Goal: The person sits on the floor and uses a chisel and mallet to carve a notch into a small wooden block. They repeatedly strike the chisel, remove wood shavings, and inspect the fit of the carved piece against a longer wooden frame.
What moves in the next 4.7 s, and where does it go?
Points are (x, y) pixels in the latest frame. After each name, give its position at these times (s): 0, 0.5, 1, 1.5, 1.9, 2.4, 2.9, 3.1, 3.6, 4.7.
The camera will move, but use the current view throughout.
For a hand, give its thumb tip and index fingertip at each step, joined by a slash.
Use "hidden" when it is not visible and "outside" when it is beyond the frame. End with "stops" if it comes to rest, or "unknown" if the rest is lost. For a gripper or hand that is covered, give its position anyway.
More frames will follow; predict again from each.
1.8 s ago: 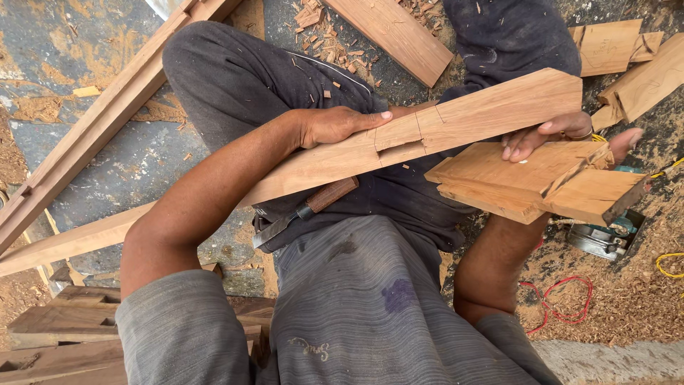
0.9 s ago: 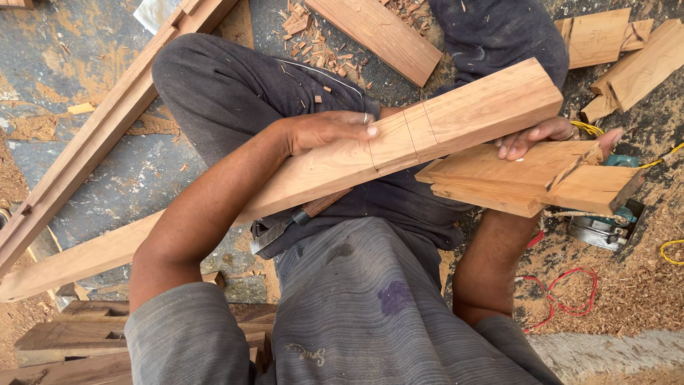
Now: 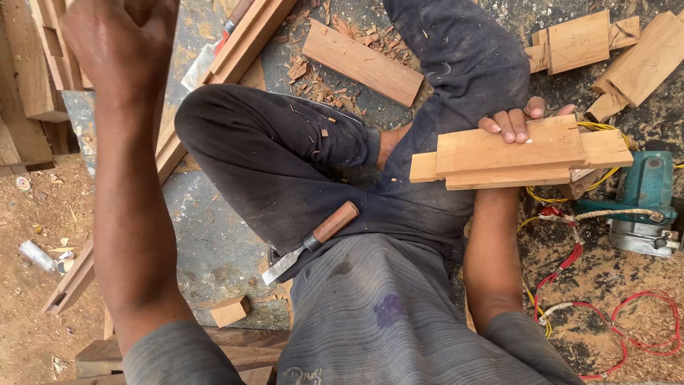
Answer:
long pale wooden rail with mortises: (162, 96) (309, 14) (145, 261) (176, 194) stops
wooden block with tenons: (515, 153) (514, 153) (514, 151) (442, 61) (265, 29) (291, 44) (305, 54) (310, 49) (319, 17) (320, 5)
dark metal rod: hidden hidden hidden hidden hidden hidden hidden (506, 216) (570, 80) outside
left hand: (158, 6)/(139, 5) (291, 46)/(285, 39) (320, 79)/(319, 80) (353, 119)/(342, 35) (288, 49)/(274, 39) (308, 58)/(291, 37) (315, 66)/(298, 48) (317, 66)/(302, 48) (317, 54)/(298, 34) (317, 51)/(302, 30)
right hand: (572, 109)/(540, 119) (575, 111)/(541, 126) (581, 104)/(536, 118) (519, 14)/(452, 13) outside (508, 203)/(514, 199) (473, 230)/(475, 227) (512, 217)/(496, 229) (582, 132)/(550, 68) (398, 85)/(408, 67)

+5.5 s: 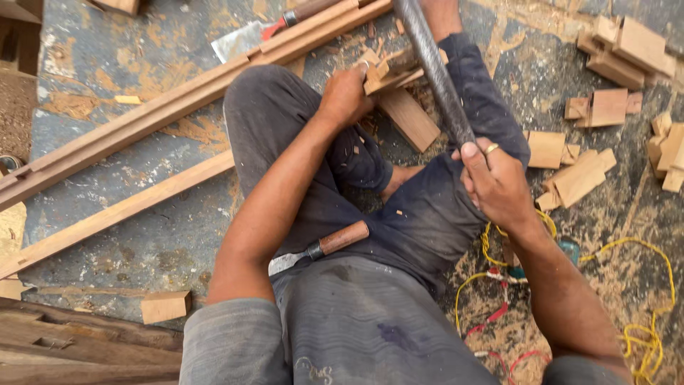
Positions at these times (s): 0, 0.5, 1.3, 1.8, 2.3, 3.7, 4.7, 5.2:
wooden block with tenons: (393, 71) (389, 72) (374, 79) (341, 94) (345, 109) (385, 72) (383, 74) (380, 77)
dark metal rod: (436, 75) (417, 92) (494, 107) (493, 131) (499, 136) (508, 215) (413, 146) (482, 242)
left hand: (371, 98)/(370, 80) (372, 101)/(366, 83) (355, 127)/(351, 95) (323, 97)/(320, 93) (391, 77)/(365, 87) (410, 37)/(417, 45) (406, 56)/(411, 64) (410, 84)/(399, 44)
right hand: (470, 147)/(458, 161) (454, 155)/(448, 163) (487, 174)/(472, 183) (476, 183)/(472, 197) (478, 185)/(471, 192) (473, 254)/(469, 259) (422, 200)/(429, 197) (460, 279)/(455, 290)

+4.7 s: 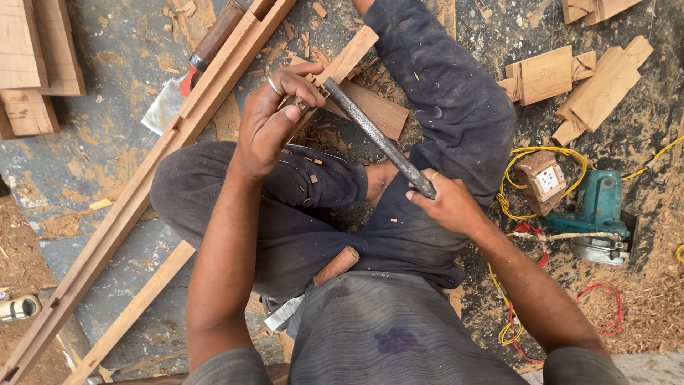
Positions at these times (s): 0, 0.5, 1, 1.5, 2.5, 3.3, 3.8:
wooden block with tenons: (299, 105) (293, 118) (270, 107) (277, 101) (295, 88) (295, 88) hidden
dark metal rod: (379, 138) (497, 196) (444, 255) hidden hidden hidden hidden
wooden tenon block with dark knot: (603, 90) (603, 90) (603, 90) (603, 90) (603, 90) (636, 33) (261, 196)
left hand: (296, 112)/(312, 103) (312, 146)/(283, 98) (286, 108)/(268, 93) (298, 111)/(277, 88) (229, 143)/(226, 145) (223, 135)/(215, 133) (239, 227)/(183, 239)
right hand: (406, 196)/(415, 186) (480, 245)/(478, 255) (442, 256)/(444, 254) (536, 143)/(570, 131) (504, 87)/(539, 66) (594, 44)/(577, 46) (362, 221)/(343, 176)

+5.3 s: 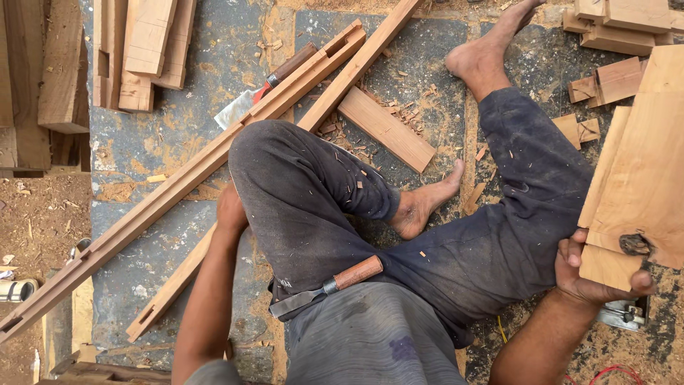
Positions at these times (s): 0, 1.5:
long pale wooden rail with mortises: (308, 124) (274, 140)
wooden tenon block with dark knot: (643, 171) (201, 244)
left hand: (267, 192)/(255, 177) (192, 234)/(218, 207)
right hand: (652, 277)/(616, 221) (313, 254)/(292, 223)

